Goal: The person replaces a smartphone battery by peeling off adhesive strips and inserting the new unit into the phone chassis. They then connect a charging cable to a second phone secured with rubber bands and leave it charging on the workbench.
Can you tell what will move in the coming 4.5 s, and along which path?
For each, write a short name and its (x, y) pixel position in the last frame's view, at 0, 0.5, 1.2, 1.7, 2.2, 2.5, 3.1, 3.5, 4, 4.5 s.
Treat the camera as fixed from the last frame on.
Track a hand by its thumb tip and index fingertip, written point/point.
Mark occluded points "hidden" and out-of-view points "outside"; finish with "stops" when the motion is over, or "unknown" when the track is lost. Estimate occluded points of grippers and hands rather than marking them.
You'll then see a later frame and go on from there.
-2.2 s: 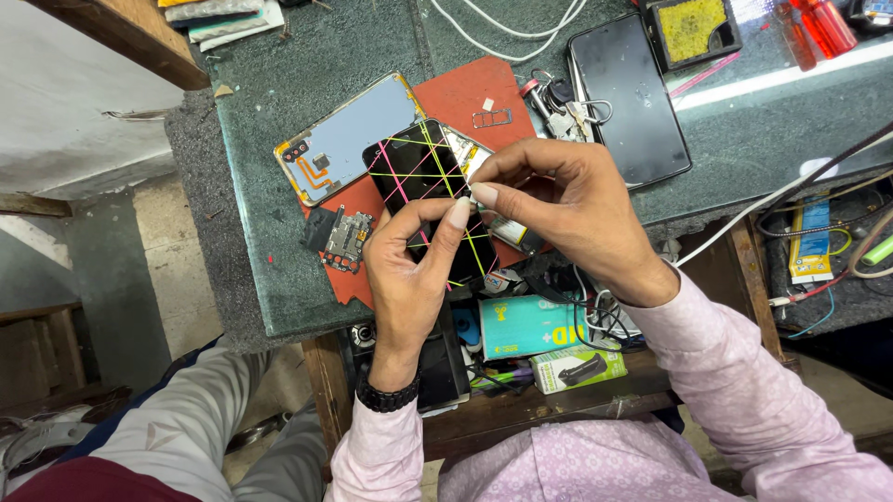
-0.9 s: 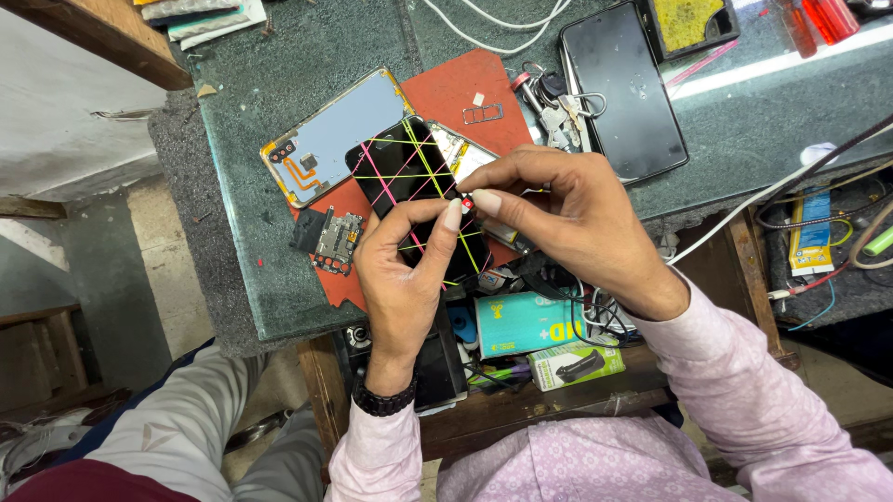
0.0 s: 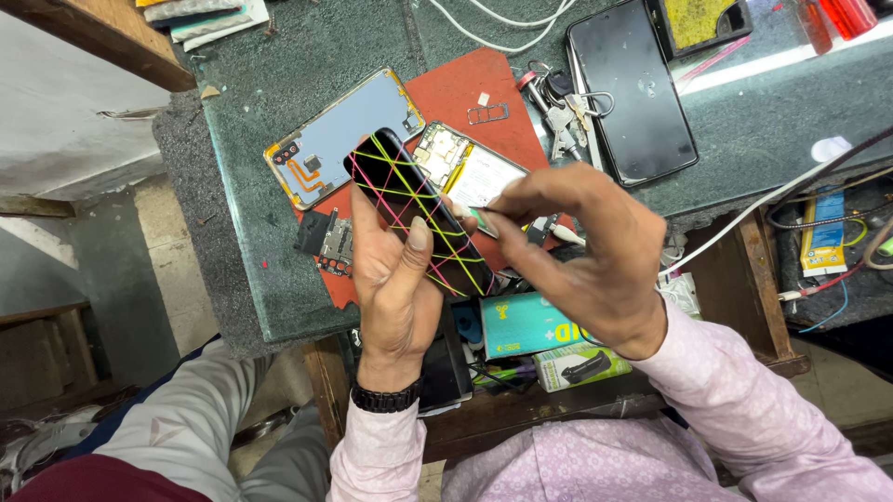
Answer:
black phone wrapped in rubber bands: (417, 213) (420, 220) (419, 219) (415, 220) (428, 244) (425, 249) (429, 254) (426, 249) (421, 244) (419, 240)
left hand: (427, 224)/(380, 150) (432, 232)/(390, 167) (448, 236)/(416, 194) (432, 232)/(403, 186) (424, 232)/(411, 161) (420, 233)/(404, 150) (427, 234)/(412, 156) (419, 234)/(402, 159) (419, 232)/(384, 152) (416, 230)/(378, 152)
right hand: (494, 219)/(520, 188) (487, 234)/(511, 210) (491, 230)/(500, 215) (472, 253)/(467, 229) (488, 186)/(455, 140) (472, 189)/(429, 143) (462, 183)/(434, 148) (469, 202)/(448, 164) (472, 217)/(462, 214) (478, 219)/(462, 215)

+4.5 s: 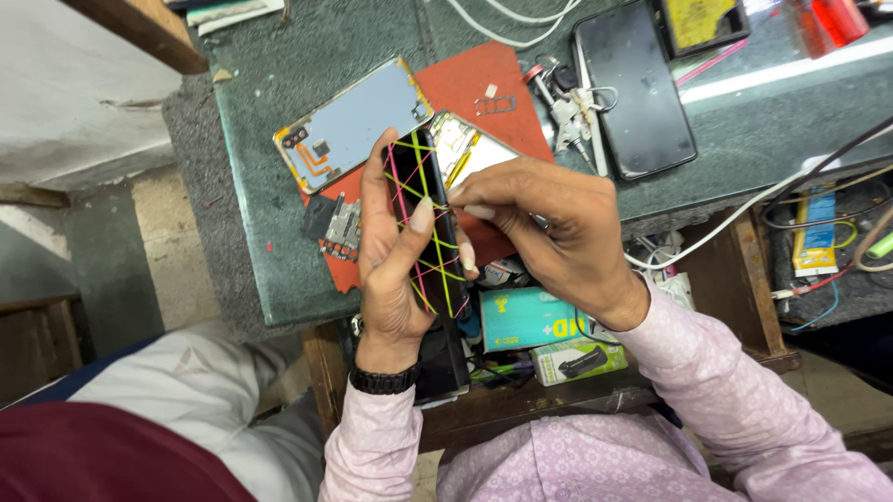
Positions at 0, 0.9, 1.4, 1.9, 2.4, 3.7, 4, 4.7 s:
black phone wrapped in rubber bands: (426, 223) (421, 223) (424, 220) (426, 223) (432, 229) (435, 218) (430, 221) (444, 215)
bunch of keys: (573, 105) (562, 118) (560, 106) (564, 106) hidden hidden (565, 58) (565, 58)
left hand: (424, 211)/(387, 135) (422, 208)/(382, 137) (423, 206)/(386, 135) (426, 209)/(389, 138) (434, 216)/(398, 137) (458, 206)/(381, 145) (444, 209)/(372, 144) (466, 204)/(377, 146)
right hand: (486, 201)/(471, 196) (558, 63)/(558, 54) (546, 49)/(549, 44) (535, 70)/(558, 53) (568, 114)/(551, 99) (543, 136)/(552, 99) unknown

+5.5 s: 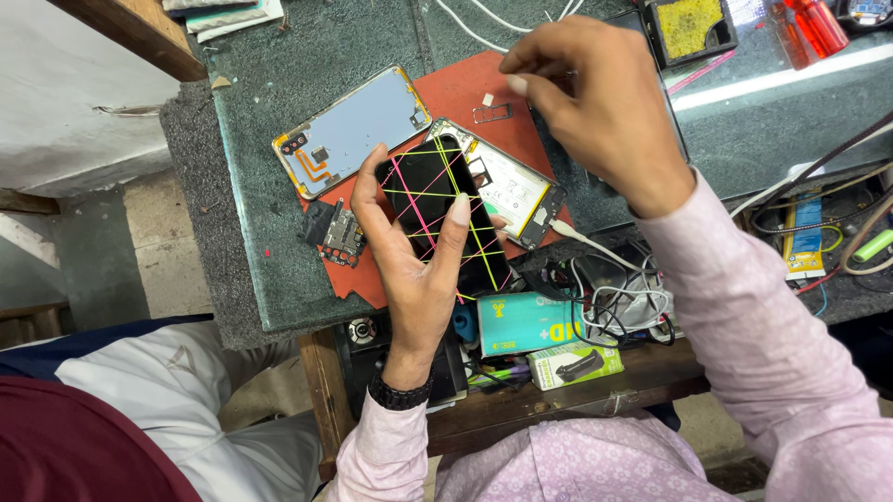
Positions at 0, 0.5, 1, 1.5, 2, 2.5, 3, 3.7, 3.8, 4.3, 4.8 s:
black phone wrapped in rubber bands: (444, 219) (445, 217) (446, 216) (450, 215) (450, 217) (451, 218) (452, 218) (448, 220) (448, 221) (427, 211) (436, 220)
small SIM card: (488, 99) (489, 101) (491, 122) (493, 145) (496, 171) (493, 179) (495, 184) hidden hidden hidden hidden
left hand: (460, 207)/(385, 152) (463, 206)/(388, 152) (466, 209)/(385, 155) (473, 209)/(392, 159) (475, 212)/(394, 163) (477, 214)/(396, 164) (477, 213)/(398, 164) (474, 211)/(395, 162) (474, 212)/(395, 160) (441, 203)/(367, 150) (442, 211)/(382, 143)
right hand: (510, 86)/(509, 69) (498, 95)/(495, 86) (529, 150)/(539, 141) (547, 161)/(544, 149) (512, 180)/(506, 172) (506, 186)/(518, 168) (514, 183)/(518, 171) (502, 204)/(511, 163) (501, 206)/(513, 161) (490, 238)/(512, 171) (496, 205)/(488, 179)

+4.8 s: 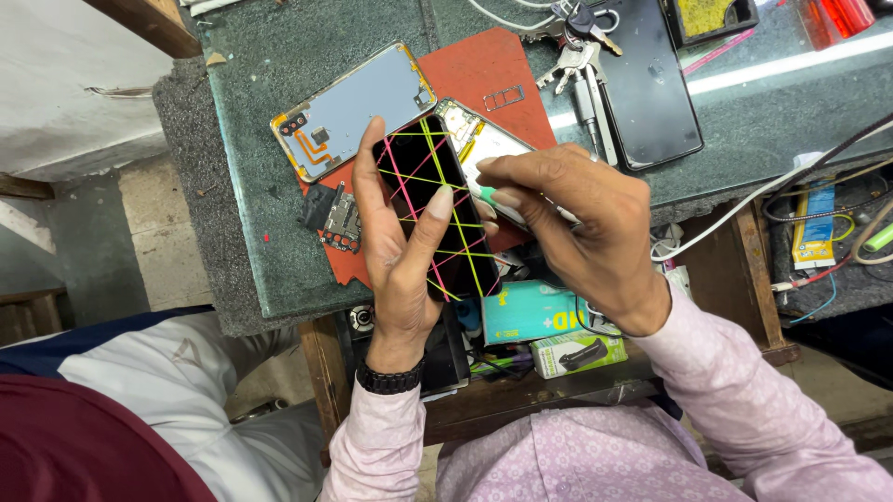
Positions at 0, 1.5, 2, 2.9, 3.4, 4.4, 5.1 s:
black phone wrapped in rubber bands: (437, 208) (447, 224) (454, 226) (492, 223) (434, 224) (412, 219) (455, 172)
white charging cable: (728, 218) (728, 218) (728, 218) (728, 218) (728, 218) (770, 226) (790, 227)
left hand: (443, 198)/(378, 123) (456, 207)/(418, 125) (463, 215)/(424, 128) (396, 204)/(531, 191) (374, 192)/(471, 160) (329, 200)/(443, 171) (372, 141)/(462, 109)
right hand: (501, 192)/(492, 165) (511, 182)/(473, 166) (513, 170)/(482, 148) (565, 136)/(573, 65) (655, 197)/(665, 188) (586, 226)/(587, 202) (579, 292)/(594, 271)

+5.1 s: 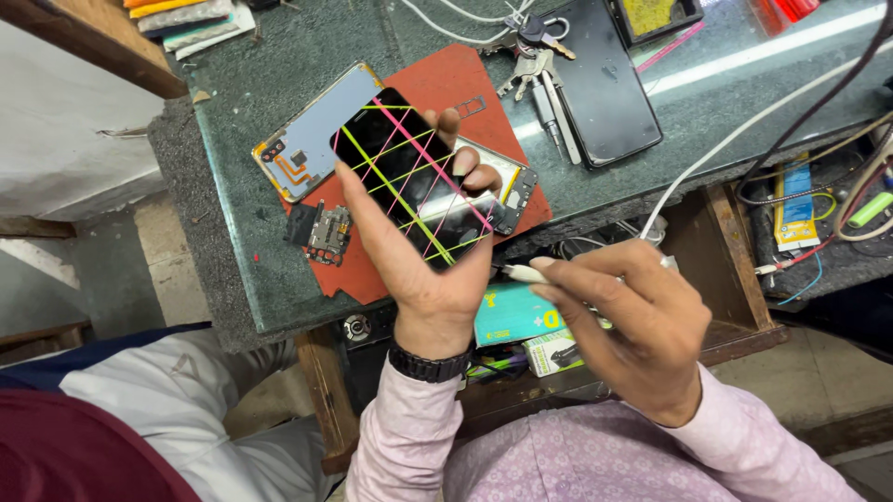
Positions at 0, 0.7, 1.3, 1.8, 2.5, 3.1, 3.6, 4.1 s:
black phone wrapped in rubber bands: (417, 179) (449, 181) (447, 181) (449, 177) (549, 177) (738, 130) (735, 117) (710, 106)
white charging cable: (673, 188) (721, 192) (717, 181) (722, 184) (772, 171) (812, 110) (788, 90) (797, 89)
left hand: (338, 157)/(417, 121) (368, 162)/(453, 125) (357, 168)/(451, 129) (359, 179)/(467, 121) (479, 186)/(542, 116) (539, 211)/(557, 169) (342, 201)/(343, 158) (312, 214)/(309, 167)
right hand: (545, 282)/(553, 259) (539, 271)/(556, 264) (541, 273)/(554, 257) (541, 269)/(552, 253) (558, 266)/(612, 154) (706, 190)/(809, 129) (711, 185)/(797, 146) (684, 176)/(762, 131)

